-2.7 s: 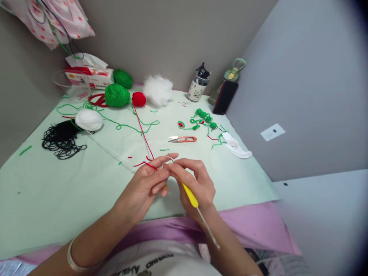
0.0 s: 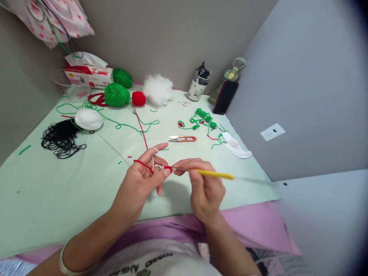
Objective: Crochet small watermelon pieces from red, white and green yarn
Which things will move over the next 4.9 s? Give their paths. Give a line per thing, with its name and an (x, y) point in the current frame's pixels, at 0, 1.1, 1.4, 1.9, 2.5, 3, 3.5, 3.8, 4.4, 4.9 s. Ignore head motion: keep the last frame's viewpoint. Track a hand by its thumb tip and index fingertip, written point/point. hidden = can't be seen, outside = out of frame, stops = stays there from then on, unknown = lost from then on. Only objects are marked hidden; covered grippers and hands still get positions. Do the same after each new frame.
yellow-handled crochet hook: (213, 174) (206, 168) (211, 161) (195, 197) (204, 180) (216, 163) (220, 160) (188, 205) (194, 194) (209, 164)
red and white crochet piece: (168, 169) (171, 168) (170, 168) (168, 168) (172, 168) (186, 171) (176, 169) (174, 167) (170, 164) (177, 169)
white yarn strand: (115, 150) (118, 148) (117, 148) (119, 147) (120, 146) (122, 144) stops
red yarn strand: (144, 134) (145, 135) (145, 135) (146, 134) (145, 135) (152, 134) (143, 133) stops
left hand: (174, 169)/(168, 144) (175, 166)/(176, 153) (171, 164)/(172, 153) (173, 165)/(176, 154) (172, 162)/(176, 154) (187, 167)/(191, 156) (179, 164)/(180, 154) (178, 163)/(179, 152) (177, 162)/(180, 154) (177, 164)/(179, 155)
right hand: (189, 170)/(177, 167) (186, 163)/(177, 163) (195, 160)/(183, 164) (179, 175)/(169, 168) (184, 169)/(174, 167) (200, 160)/(191, 162) (204, 159)/(192, 163) (178, 180)/(168, 172) (181, 172)/(171, 168) (190, 161)/(182, 161)

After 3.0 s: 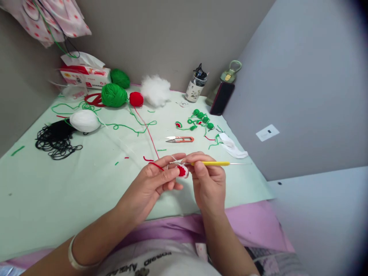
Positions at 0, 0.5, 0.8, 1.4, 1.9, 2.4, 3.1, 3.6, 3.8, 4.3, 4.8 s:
yellow-handled crochet hook: (212, 163) (216, 161) (184, 206) (190, 194) (206, 164) (216, 166) (216, 166) (215, 170) (203, 168) (214, 162) (214, 168)
red and white crochet piece: (182, 171) (173, 170) (171, 167) (167, 164) (174, 169) (171, 172) (171, 168) (167, 167) (173, 170) (171, 169) (169, 167)
red yarn strand: (149, 134) (140, 134) stops
left hand: (184, 168)/(188, 157) (176, 164)/(177, 154) (175, 163)/(176, 152) (174, 162)/(177, 155) (174, 164)/(176, 156) (173, 163)/(175, 156) (173, 163)/(176, 153) (172, 162)/(174, 155) (176, 166)/(176, 154) (174, 165)/(173, 155) (172, 164)/(170, 154)
right hand: (196, 161)/(188, 162) (201, 159)/(189, 164) (175, 180)/(164, 173) (178, 173)/(168, 168) (187, 161)/(179, 161) (195, 164)/(184, 167) (195, 163)/(184, 165) (189, 164)/(181, 162) (185, 163)/(177, 164) (197, 161)/(185, 163) (193, 165)/(180, 164)

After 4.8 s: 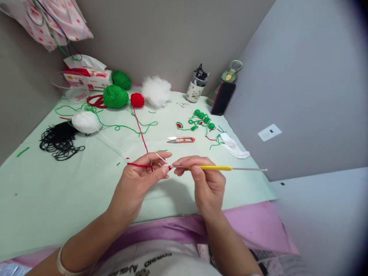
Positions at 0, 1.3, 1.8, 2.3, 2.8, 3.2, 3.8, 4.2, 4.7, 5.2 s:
yellow-handled crochet hook: (214, 168) (208, 181) (214, 177) (208, 164) (215, 167) (205, 202) (205, 200) (203, 200) (187, 202) (216, 165)
white yarn strand: (114, 147) (108, 148) (111, 146) (111, 146) (110, 145) (109, 147) (105, 148) (106, 146) (111, 146) (109, 149)
left hand: (172, 165)/(170, 155) (168, 163)/(168, 148) (169, 164)/(171, 152) (173, 166)/(173, 149) (169, 166)/(170, 154) (168, 166)/(167, 158) (165, 163)/(162, 147) (167, 161)/(162, 143) (172, 162)/(171, 148) (172, 168)/(173, 155)
right hand: (193, 165)/(181, 165) (184, 172)/(174, 168) (190, 167)/(182, 166) (190, 162)/(182, 164) (193, 165)/(182, 167) (180, 181)/(167, 180) (182, 181)/(170, 178) (178, 177)/(168, 177) (174, 175)/(165, 169) (194, 164)/(185, 167)

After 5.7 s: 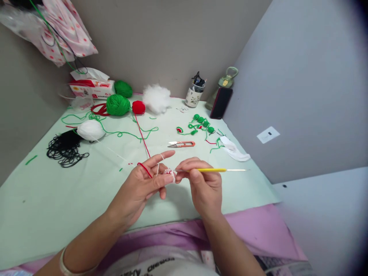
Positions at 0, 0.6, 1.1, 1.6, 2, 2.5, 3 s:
yellow-handled crochet hook: (208, 170) (209, 166) (209, 166) (209, 165) (206, 170) (213, 170) (215, 173)
white yarn strand: (116, 154) (113, 157) (114, 157) (112, 163) stops
left hand: (177, 173)/(175, 152) (175, 173)/(175, 160) (178, 174)/(178, 161) (178, 174)/(179, 161) (176, 170)/(179, 162) (175, 169)/(175, 168) (173, 169)/(172, 170)

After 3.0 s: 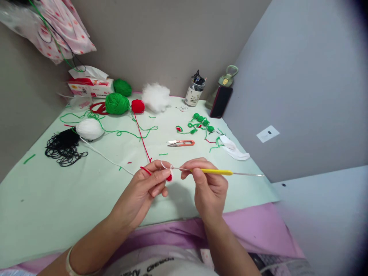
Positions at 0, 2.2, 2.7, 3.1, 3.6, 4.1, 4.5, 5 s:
yellow-handled crochet hook: (215, 172) (226, 169) (222, 168) (219, 169) (213, 167) (207, 168) (205, 166) (201, 165)
red and white crochet piece: (169, 176) (216, 188) (213, 185) (210, 187) (205, 187) (200, 188) (196, 184) (191, 185)
white yarn strand: (110, 162) (141, 175) (146, 172) (145, 172) (142, 172) (141, 173) (154, 177) (146, 171)
red yarn strand: (143, 140) (112, 143) stops
green yarn strand: (118, 132) (118, 132) (115, 130) (116, 131) (49, 79) (158, 129) (159, 143) (138, 127)
right hand: (194, 167)/(185, 168) (217, 174)/(213, 178) (214, 173)/(210, 177) (211, 174)/(207, 178) (204, 172)/(201, 176) (200, 174)/(197, 177) (196, 172)/(193, 174) (191, 170)/(187, 176)

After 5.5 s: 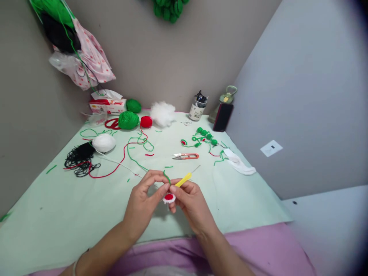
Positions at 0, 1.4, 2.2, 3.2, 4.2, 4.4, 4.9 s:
yellow-handled crochet hook: (183, 181) (203, 184) (204, 231) (222, 194) (210, 187) (212, 185) (219, 184)
red and white crochet piece: (169, 197) (183, 202) (178, 193) (174, 188) (178, 191) stops
white yarn strand: (122, 165) (131, 169) (129, 166) stops
green yarn strand: (133, 160) (156, 158) (157, 165) (154, 164) (154, 165) stops
left hand: (167, 183)/(169, 187) (172, 170)/(172, 170) (180, 190)/(181, 171) (180, 182)/(180, 169) (181, 185)/(182, 172) (181, 186)/(182, 176) (180, 187)/(181, 178)
right hand: (169, 186)/(167, 186) (186, 189)/(183, 193) (190, 200)/(179, 190) (200, 187)/(193, 186) (191, 184)/(185, 183) (193, 183)/(188, 184) (201, 183)/(191, 187)

